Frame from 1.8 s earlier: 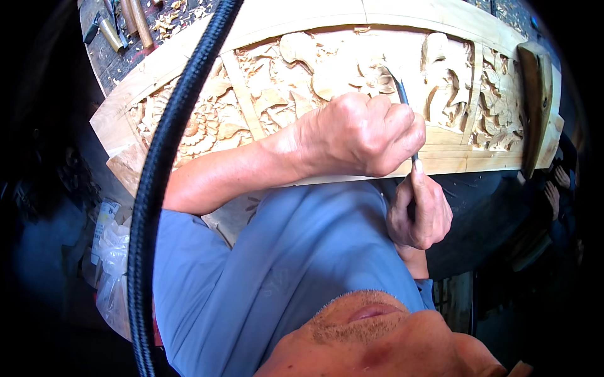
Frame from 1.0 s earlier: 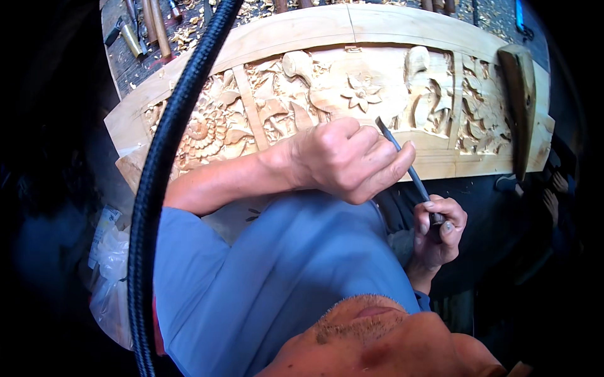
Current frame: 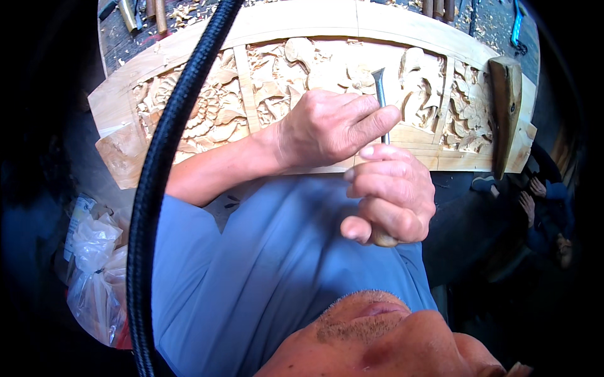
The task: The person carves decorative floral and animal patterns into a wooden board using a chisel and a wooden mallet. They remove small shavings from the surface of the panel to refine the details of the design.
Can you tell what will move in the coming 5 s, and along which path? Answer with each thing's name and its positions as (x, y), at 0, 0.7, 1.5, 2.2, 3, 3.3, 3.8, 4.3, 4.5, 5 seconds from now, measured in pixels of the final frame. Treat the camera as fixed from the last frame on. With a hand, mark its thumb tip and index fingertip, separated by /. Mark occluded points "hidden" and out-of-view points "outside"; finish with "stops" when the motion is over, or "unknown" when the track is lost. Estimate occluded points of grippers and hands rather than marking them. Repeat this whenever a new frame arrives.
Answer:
flared steel chisel with wooden handle: (385, 139) (384, 132) (385, 143) (450, 199) (428, 117) (426, 113) (425, 114) (420, 112) (422, 113) (414, 113)
left hand: (373, 132)/(398, 116) (369, 129)/(391, 107) (372, 136)/(394, 120) (372, 162)/(381, 147) (380, 114)/(396, 80) (378, 113)/(395, 77) (378, 113)/(396, 77) (379, 111)/(392, 80) (379, 112)/(392, 81) (371, 111)/(387, 81)
right hand: (331, 233)/(372, 207) (342, 232)/(381, 198) (335, 240)/(372, 206) (478, 324)/(475, 262) (524, 257)/(480, 182) (529, 247)/(482, 176) (528, 246)/(481, 176) (523, 261)/(477, 169) (520, 263)/(476, 170) (515, 262)/(469, 171)

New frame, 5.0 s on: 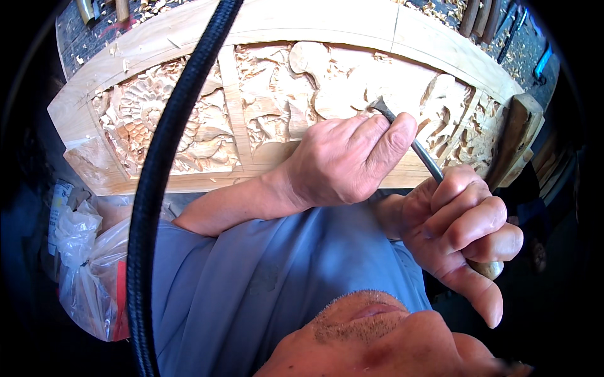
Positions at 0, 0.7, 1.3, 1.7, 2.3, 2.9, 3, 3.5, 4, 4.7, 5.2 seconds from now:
flared steel chisel with wooden handle: (435, 172) (437, 173) (434, 175) (432, 174) (424, 204) (404, 214) (399, 216) (431, 203) (456, 136) (447, 123) (463, 153)
left hand: (380, 139)/(409, 113) (388, 140)/(415, 114) (384, 140)/(410, 115) (379, 138)/(407, 115) (397, 178)/(417, 166) (380, 193)/(392, 191) (381, 198)/(393, 194) (427, 236)/(440, 187) (469, 185)/(461, 133) (485, 174)/(452, 122) (475, 189)/(483, 156)
right hand: (478, 334)/(469, 254) (471, 338)/(467, 254) (462, 338)/(461, 257) (469, 336)/(462, 254) (437, 316)/(448, 274) (398, 225)/(414, 220) (392, 222)/(409, 216) (425, 203)/(433, 183) (463, 150)/(470, 135) (466, 141)/(471, 121) (490, 183)/(491, 153)

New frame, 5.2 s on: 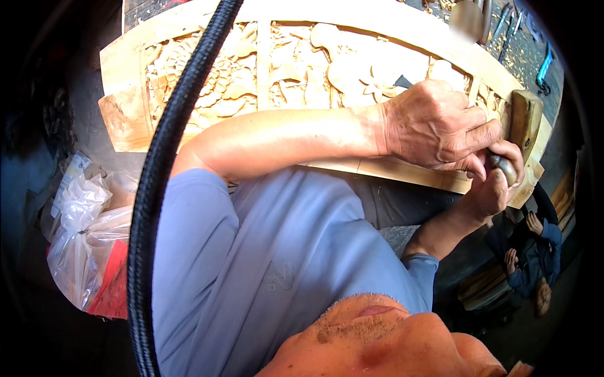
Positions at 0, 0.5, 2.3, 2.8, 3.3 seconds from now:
flared steel chisel with wooden handle: (467, 137) (459, 131) (363, 44) (423, 25) (510, 19)
left hand: (482, 169)/(485, 132) (423, 142)/(428, 132) (350, 39)/(346, 28) (336, 34)/(340, 24) (348, 58)/(348, 52)
right hand: (497, 166)/(495, 141) (539, 116)/(502, 68) unknown

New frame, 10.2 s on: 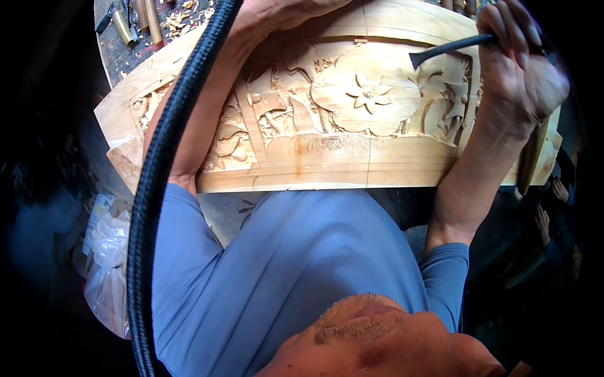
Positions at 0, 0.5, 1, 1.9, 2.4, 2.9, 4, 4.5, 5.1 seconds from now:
flared steel chisel with wooden handle: hidden (521, 123) (491, 122) (468, 102) (467, 101) (468, 105) (452, 100) (441, 93) (463, 141)
left hand: (322, 5)/outside (504, 231)/(543, 141) (496, 218)/(535, 110) (515, 182)/(499, 93) (517, 169)/(492, 94) (514, 184)/(493, 106) (505, 174)/(486, 88) (497, 161)/(472, 81) (504, 177)/(516, 120)

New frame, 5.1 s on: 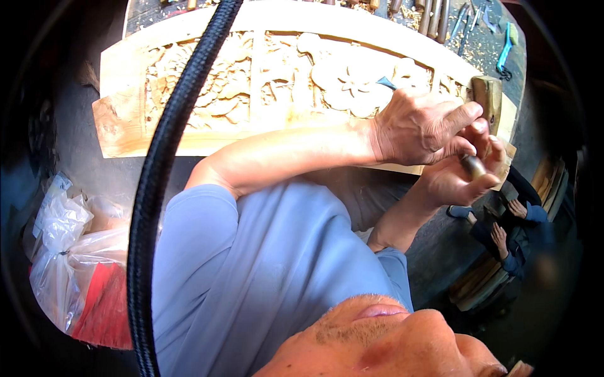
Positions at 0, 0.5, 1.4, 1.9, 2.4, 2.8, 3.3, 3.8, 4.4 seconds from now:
flared steel chisel with wooden handle: (439, 130) (405, 178) hidden hidden hidden hidden hidden hidden hidden
narrow dark carving gouge: hidden hidden outside outside (442, 54) (394, 55) hidden hidden hidden
left hand: (471, 156)/(478, 112) (423, 179)/(432, 156) (297, 133)/(295, 128) (286, 131)/(284, 125) (301, 113)/(296, 106) (376, 80)/(376, 63) (359, 72)/(374, 70) (356, 74)/(370, 72) (355, 71)/(366, 72)
right hand: (498, 190)/(491, 138) (409, 193)/(436, 167) unknown

